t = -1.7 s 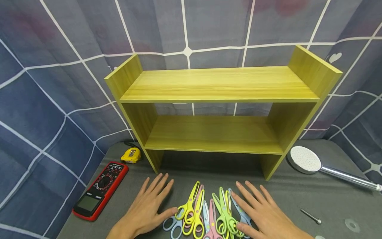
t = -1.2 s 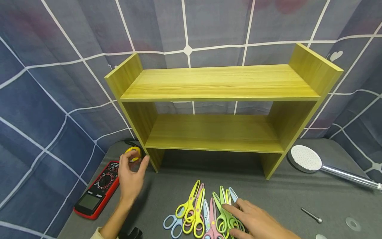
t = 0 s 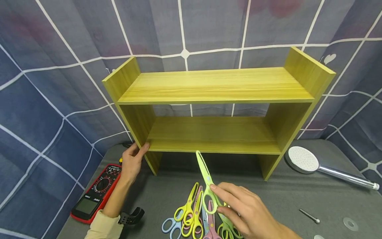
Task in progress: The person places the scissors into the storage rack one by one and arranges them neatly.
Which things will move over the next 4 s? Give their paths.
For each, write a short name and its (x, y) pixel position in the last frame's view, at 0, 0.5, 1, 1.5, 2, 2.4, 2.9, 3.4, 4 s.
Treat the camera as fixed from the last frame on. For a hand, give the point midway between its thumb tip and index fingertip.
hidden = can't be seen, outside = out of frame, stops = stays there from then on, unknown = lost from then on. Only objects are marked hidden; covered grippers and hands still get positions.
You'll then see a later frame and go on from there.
light green craft scissors: (209, 186) (189, 114) (164, 98) (148, 93) (147, 90) stops
right hand: (214, 201) (188, 126) (158, 103) (146, 92) (146, 89) (161, 149) (188, 235) (190, 237) (200, 220)

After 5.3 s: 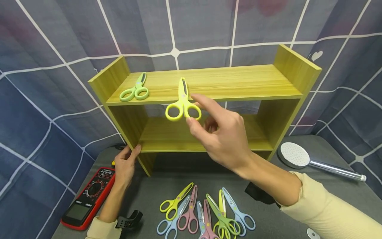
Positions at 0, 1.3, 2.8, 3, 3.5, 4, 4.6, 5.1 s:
yellow craft scissors: (183, 103) (163, 88) stops
light green craft scissors: (222, 218) (222, 218) (218, 214) (217, 206) (229, 148) (217, 105) (196, 86) (195, 84)
right hand: (188, 109) (170, 120) (219, 227) (220, 219) (234, 168) (219, 117) (194, 82) (210, 122)

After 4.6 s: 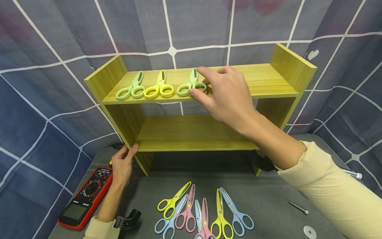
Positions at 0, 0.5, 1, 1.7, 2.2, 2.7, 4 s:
light blue craft scissors: (236, 214) (236, 214) (235, 212) (235, 207) (249, 147) hidden (223, 82)
right hand: (191, 81) (206, 121) (233, 228) (234, 222) (249, 161) unknown

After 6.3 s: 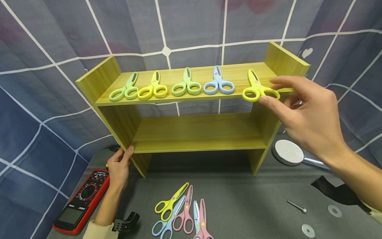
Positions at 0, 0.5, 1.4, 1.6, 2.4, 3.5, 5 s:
pink craft scissors: (203, 226) (203, 226) (203, 226) (203, 224) (205, 222) (164, 156) (153, 138)

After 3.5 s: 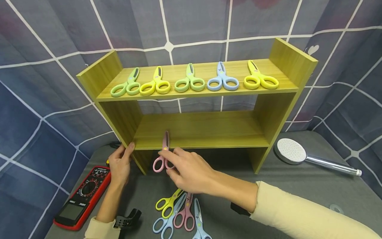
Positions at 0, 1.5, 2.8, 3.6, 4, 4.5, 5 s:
pink craft scissors: (165, 154) (155, 135) stops
light blue craft scissors: (199, 225) (199, 225) (203, 224) (189, 154) (182, 143) (179, 133) (179, 133)
right hand: (161, 163) (153, 148) outside (182, 166) (181, 148) (176, 140) (173, 209)

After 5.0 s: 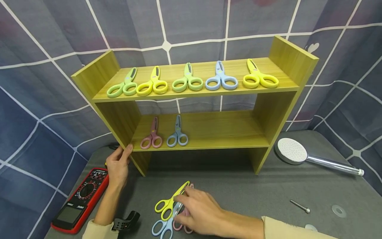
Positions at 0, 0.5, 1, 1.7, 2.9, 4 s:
pink craft scissors: (186, 212) (188, 214) (188, 213) (202, 169) (201, 133) (201, 133)
yellow craft scissors: (171, 201) (171, 201) (171, 201) (171, 201) (171, 201) (178, 208)
right hand: (172, 211) (181, 235) (183, 231) (195, 182) (200, 142) (164, 226)

